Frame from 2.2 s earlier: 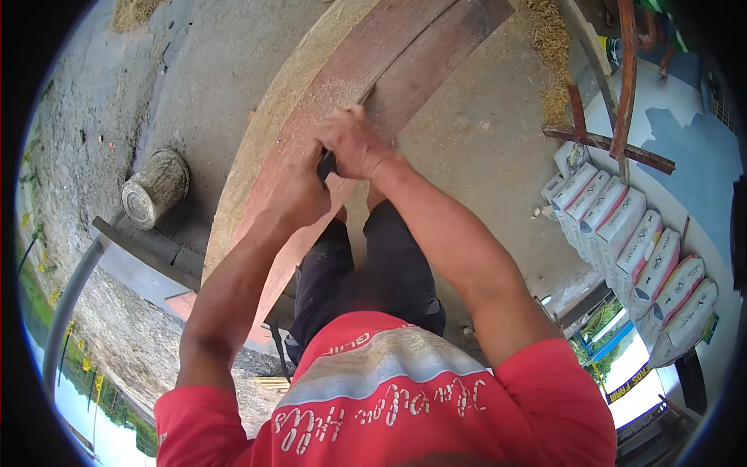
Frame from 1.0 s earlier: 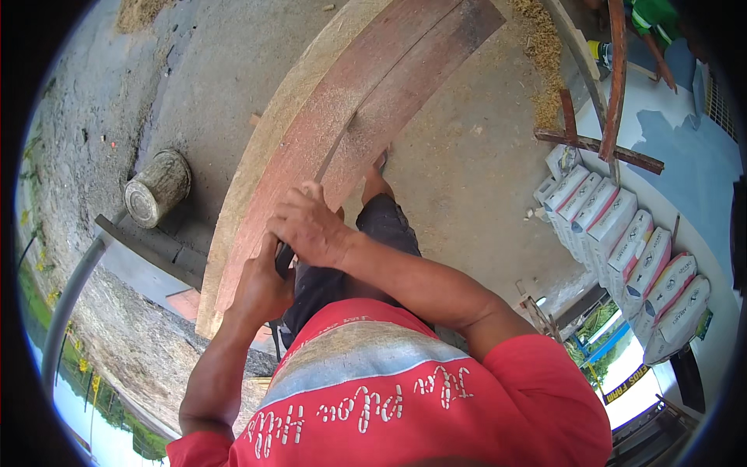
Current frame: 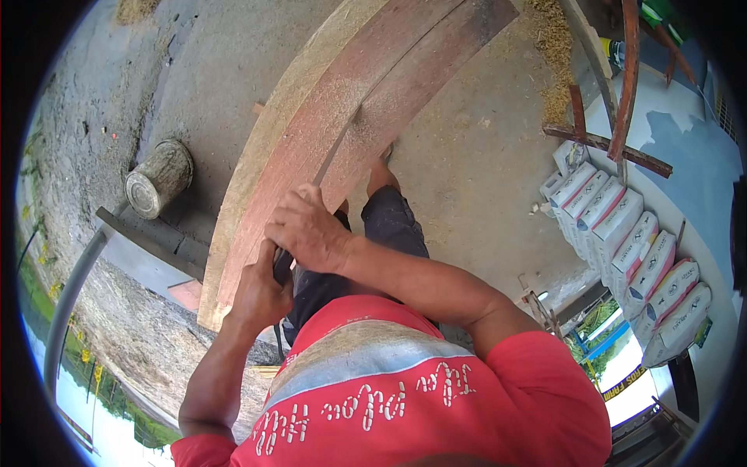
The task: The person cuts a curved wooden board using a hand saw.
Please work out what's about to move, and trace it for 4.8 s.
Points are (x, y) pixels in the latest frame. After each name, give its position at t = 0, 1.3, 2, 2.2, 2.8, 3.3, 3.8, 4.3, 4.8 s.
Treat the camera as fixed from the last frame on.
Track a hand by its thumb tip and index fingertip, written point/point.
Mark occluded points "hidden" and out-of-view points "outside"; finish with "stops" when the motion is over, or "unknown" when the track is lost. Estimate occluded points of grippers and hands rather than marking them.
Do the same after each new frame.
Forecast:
hand saw with black handle: (282, 263) (330, 131) (268, 293) (333, 135) (327, 143) (331, 145) (288, 221) (310, 148) (309, 151)
left hand: (285, 268)/(279, 235) (312, 169)/(314, 141) (273, 293)/(266, 253) (323, 157)/(325, 132) (310, 178)/(309, 147) (320, 169)/(318, 133) (295, 242)/(282, 201) (303, 184)/(303, 151) (301, 188)/(299, 155)
right hand: (284, 234)/(280, 231) (317, 144)/(311, 137) (276, 255)/(268, 249) (324, 137)/(315, 128) (316, 162)/(307, 155) (327, 142)/(315, 132) (291, 213)/(286, 199) (303, 164)/(306, 147) (301, 170)/(306, 154)

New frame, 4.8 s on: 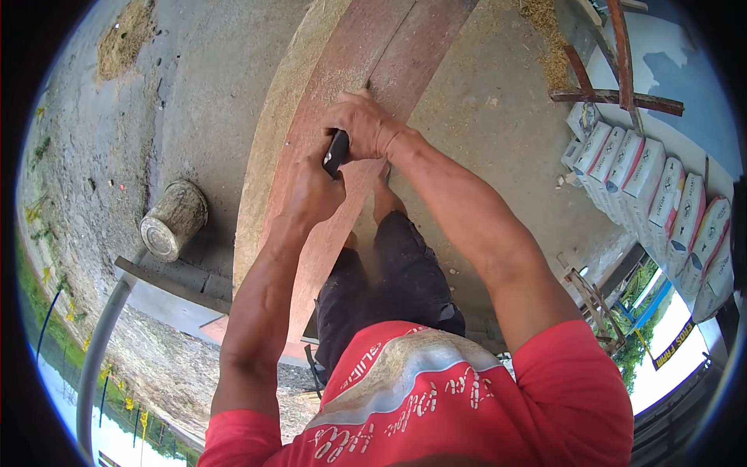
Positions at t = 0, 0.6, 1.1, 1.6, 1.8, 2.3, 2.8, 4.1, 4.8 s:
hand saw with black handle: (337, 151) (327, 195) (337, 178) (342, 167) (300, 325) (296, 326) (300, 323) (340, 166) (348, 137)
left hand: (334, 189)/(328, 156) (322, 226)/(321, 193) (328, 210)/(334, 175) (333, 202)/(338, 173) (308, 320)/(300, 280) (306, 318)/(298, 280) (305, 320)/(298, 279) (331, 192)/(337, 160) (350, 188)/(335, 158)
right hand: (332, 170)/(334, 153) (322, 202)/(325, 190) (331, 184)/(330, 172) (336, 175)/(333, 162) (308, 289)/(305, 283) (303, 289)/(303, 285) (311, 280)/(307, 276) (332, 180)/(334, 165) (400, 181)/(388, 140)

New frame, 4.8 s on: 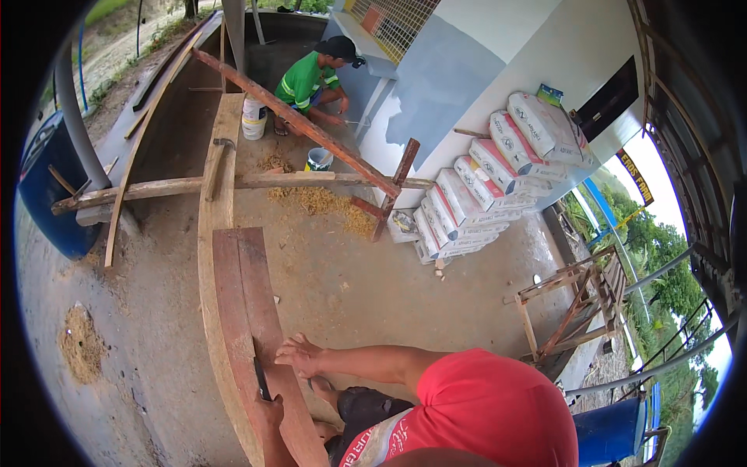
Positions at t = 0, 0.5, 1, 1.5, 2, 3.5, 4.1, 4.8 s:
left hand: (281, 398)/(263, 389) (274, 392)/(265, 387) (271, 378)/(256, 376) (275, 414)/(261, 417) (274, 409)/(263, 407) (272, 434)/(259, 433) (282, 432)/(265, 431) (274, 442)/(261, 442)
right hand: (305, 377)/(280, 361) (395, 345)/(391, 333) (373, 342)/(363, 325) (395, 366)/(386, 351) (383, 369)/(375, 353) (429, 244)/(453, 197) (560, 395)/(556, 382) (418, 395)/(422, 389)

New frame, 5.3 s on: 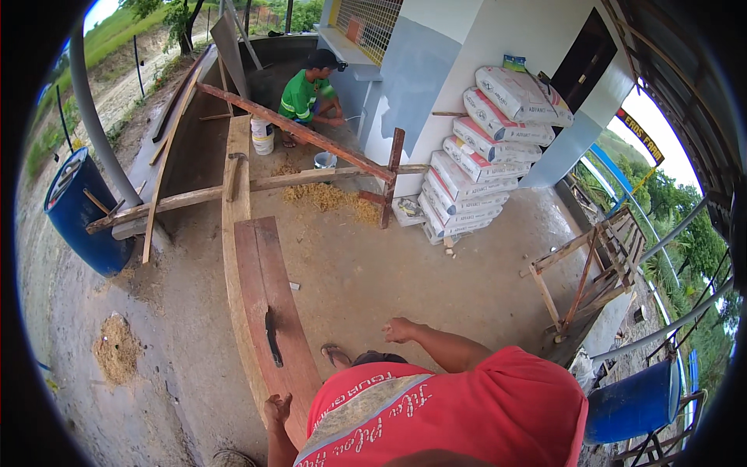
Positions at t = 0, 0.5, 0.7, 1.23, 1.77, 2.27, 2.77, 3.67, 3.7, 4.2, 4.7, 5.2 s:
right hand: (387, 343)/(384, 333) (390, 346)/(385, 334) (393, 349)/(388, 338) (394, 350)/(390, 339) (389, 348)/(384, 337) (386, 347)/(381, 336) (387, 352)/(382, 342) (384, 350)/(378, 341) (384, 349)/(378, 341) (383, 353)/(378, 345) stops

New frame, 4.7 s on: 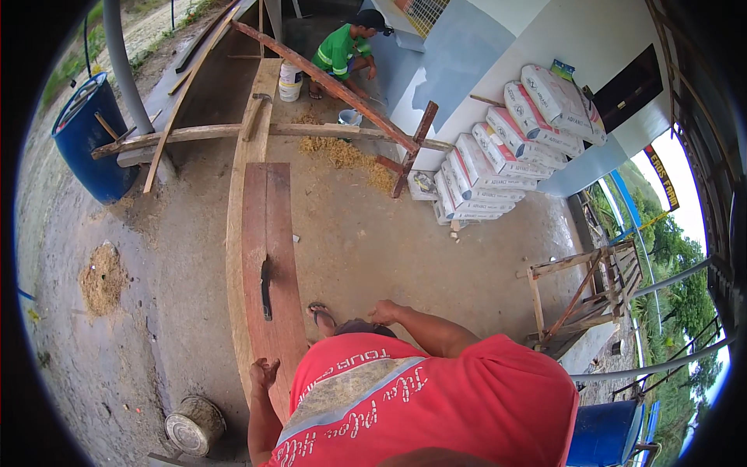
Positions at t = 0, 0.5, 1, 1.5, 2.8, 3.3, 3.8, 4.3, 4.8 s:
hand saw with black handle: (265, 287) (265, 287) (265, 287) (265, 287) (264, 286) (263, 296) (264, 279) (263, 338) (265, 337)
left hand: (279, 362)/(265, 361) (279, 362)/(265, 360) (282, 355)/(264, 351) (280, 322)/(258, 313) (283, 307)/(270, 297) (285, 325)/(270, 313) (285, 304)/(273, 298) (286, 360)/(269, 351) (287, 355)/(276, 345)
right hand: (372, 324)/(368, 315) (372, 323)/(368, 316) (375, 319)/(371, 316) (370, 317)/(364, 315) (272, 297)/(263, 293) (271, 311)/(271, 308) (275, 295)/(269, 292) (275, 348)/(272, 343) (279, 345)/(276, 342)

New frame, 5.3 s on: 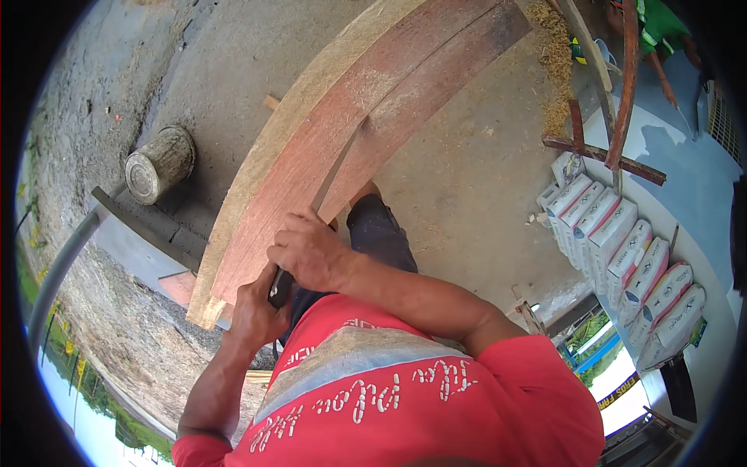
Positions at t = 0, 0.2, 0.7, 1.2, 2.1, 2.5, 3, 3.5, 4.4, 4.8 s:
hand saw with black handle: (280, 286) (314, 183) (318, 189) (308, 205) (271, 310) (274, 296) (272, 295) (268, 292) (302, 214) (333, 152)
left hand: (291, 280)/(287, 249) (313, 198)/(316, 174) (310, 206)/(313, 181) (302, 219)/(303, 191) (281, 294)/(279, 263) (282, 291)/(279, 261) (275, 295)/(276, 265) (276, 291)/(276, 262) (295, 234)/(295, 205) (317, 178)/(319, 158)
right hand: (289, 254)/(288, 250) (316, 175)/(317, 170) (315, 184)/(313, 177) (308, 194)/(305, 188) (280, 270)/(279, 267) (278, 267)/(280, 264) (278, 269)/(278, 266) (275, 266)/(271, 263) (302, 210)/(299, 204) (322, 160)/(320, 153)

